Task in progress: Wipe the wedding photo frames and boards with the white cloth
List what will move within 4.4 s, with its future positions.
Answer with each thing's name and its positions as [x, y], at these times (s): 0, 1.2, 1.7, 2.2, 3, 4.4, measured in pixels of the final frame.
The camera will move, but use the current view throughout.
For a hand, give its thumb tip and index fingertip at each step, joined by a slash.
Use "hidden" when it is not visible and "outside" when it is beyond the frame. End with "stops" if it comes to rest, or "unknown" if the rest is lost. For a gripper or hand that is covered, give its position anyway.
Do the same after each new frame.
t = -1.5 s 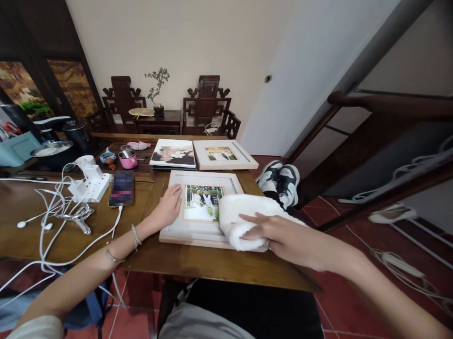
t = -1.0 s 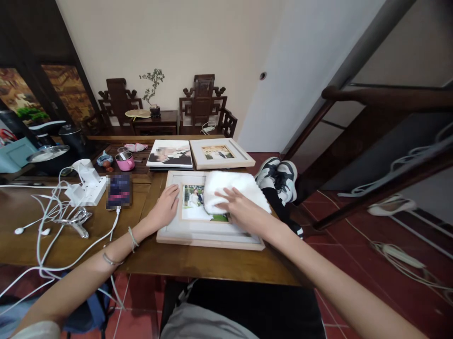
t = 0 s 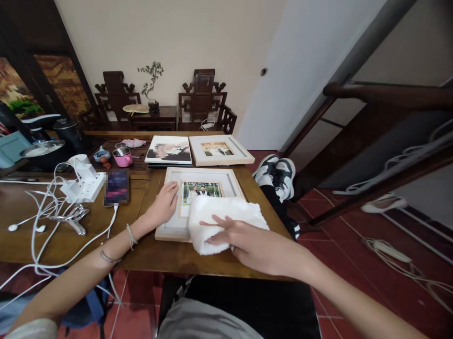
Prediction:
white fluffy cloth: [225, 222] [204, 174] [207, 219] [258, 229] [189, 173] [242, 197]
left hand: [177, 195]/[181, 187] [181, 192]/[181, 176] [177, 190]/[178, 182] [177, 195]/[181, 189] [179, 196]/[185, 190] [179, 196]/[182, 186]
right hand: [238, 246]/[203, 246] [199, 190]/[181, 186] [208, 247]/[178, 242] [251, 257]/[221, 243] [188, 182]/[174, 181] [243, 217]/[217, 209]

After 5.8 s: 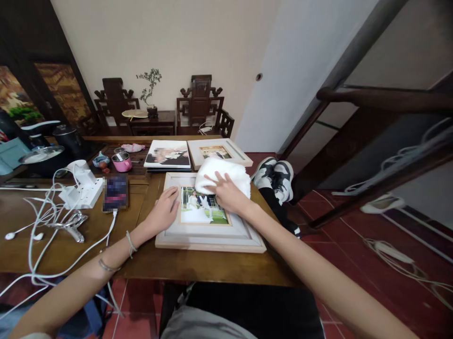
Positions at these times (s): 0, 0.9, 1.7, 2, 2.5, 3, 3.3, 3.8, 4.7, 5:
white fluffy cloth: [223, 179] [218, 198] [207, 197] [210, 236] [200, 196] [221, 227] [212, 229] [205, 225] [248, 187] [271, 225]
left hand: [179, 201]/[182, 192] [177, 200]/[182, 192] [176, 200]/[182, 192] [176, 201]/[182, 193] [173, 192]/[176, 182] [171, 202]/[179, 190] [169, 203]/[180, 190] [170, 202]/[180, 192] [168, 206]/[180, 192] [168, 206]/[180, 193]
right hand: [222, 197]/[202, 187] [221, 220]/[196, 214] [212, 219]/[186, 213] [231, 267]/[187, 267] [193, 216]/[173, 210] [229, 255]/[192, 250] [217, 263]/[185, 253] [214, 256]/[181, 251] [254, 206]/[230, 204] [286, 255]/[250, 251]

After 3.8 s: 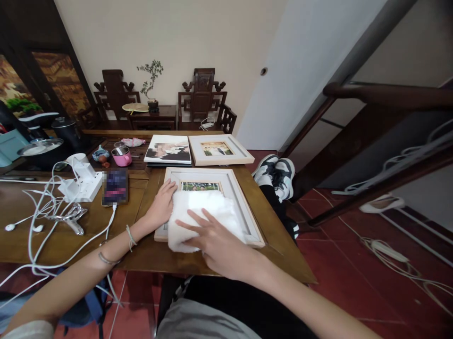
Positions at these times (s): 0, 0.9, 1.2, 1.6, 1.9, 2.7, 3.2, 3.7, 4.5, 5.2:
white fluffy cloth: [205, 220] [250, 182] [272, 221] [231, 170] [195, 167] [253, 218] [240, 196] [229, 175] [215, 177] [225, 196]
right hand: [213, 250]/[180, 245] [255, 201]/[230, 199] [286, 251]/[250, 246] [226, 185]/[210, 176] [189, 182]/[175, 179] [272, 242]/[234, 237] [243, 218]/[218, 212] [228, 193]/[209, 182] [221, 194]/[200, 186] [244, 213]/[204, 207]

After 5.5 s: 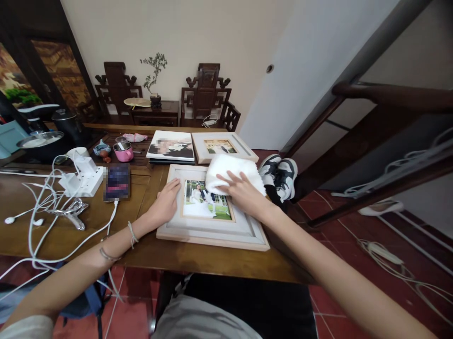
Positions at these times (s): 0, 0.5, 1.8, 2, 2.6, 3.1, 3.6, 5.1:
white fluffy cloth: [234, 177] [242, 198] [237, 213] [228, 212] [221, 213] [208, 173] [253, 212] [263, 200]
left hand: [173, 197]/[185, 185] [173, 199]/[185, 184] [179, 194]/[185, 185] [180, 194]/[185, 185] [179, 194]/[183, 184] [180, 189]/[182, 177] [178, 193]/[184, 184] [171, 198]/[184, 185]
right hand: [237, 191]/[215, 186] [248, 218]/[219, 203] [244, 237]/[208, 226] [233, 236]/[198, 226] [228, 234]/[196, 233] [196, 187]/[183, 186] [252, 236]/[222, 231] [270, 220]/[236, 210]

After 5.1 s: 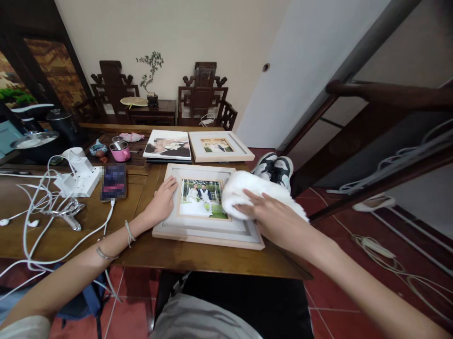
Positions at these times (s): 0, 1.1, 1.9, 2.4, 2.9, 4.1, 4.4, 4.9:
white fluffy cloth: [259, 198] [268, 201] [268, 223] [201, 202] [209, 209] [254, 194] [244, 196] [246, 211]
left hand: [168, 197]/[181, 184] [170, 197]/[182, 183] [170, 196]/[182, 183] [178, 186]/[180, 176] [180, 186]/[181, 178] [171, 199]/[184, 186] [170, 199]/[184, 186] [176, 195]/[183, 183]
right hand: [266, 217]/[233, 208] [274, 223]/[244, 226] [281, 251]/[242, 250] [196, 221]/[180, 221] [212, 230]/[187, 229] [264, 215]/[231, 211] [251, 219]/[220, 211] [246, 235]/[218, 227]

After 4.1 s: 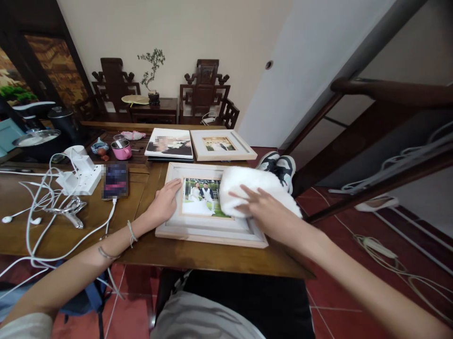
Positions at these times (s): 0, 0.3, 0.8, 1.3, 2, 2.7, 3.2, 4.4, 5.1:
white fluffy cloth: [256, 193] [246, 196] [248, 210] [233, 168] [224, 174] [214, 189] [213, 208] [248, 164] [257, 191]
left hand: [172, 197]/[186, 185] [172, 197]/[186, 185] [178, 193]/[185, 182] [179, 193]/[185, 184] [179, 193]/[185, 184] [178, 192]/[185, 183] [182, 188]/[182, 178] [171, 198]/[184, 184] [171, 198]/[184, 183]
right hand: [267, 214]/[233, 210] [254, 218]/[222, 210] [249, 234]/[220, 226] [229, 185]/[212, 174] [222, 191]/[200, 182] [211, 208]/[189, 198] [217, 231]/[186, 225] [249, 177]/[227, 174] [270, 208]/[237, 207]

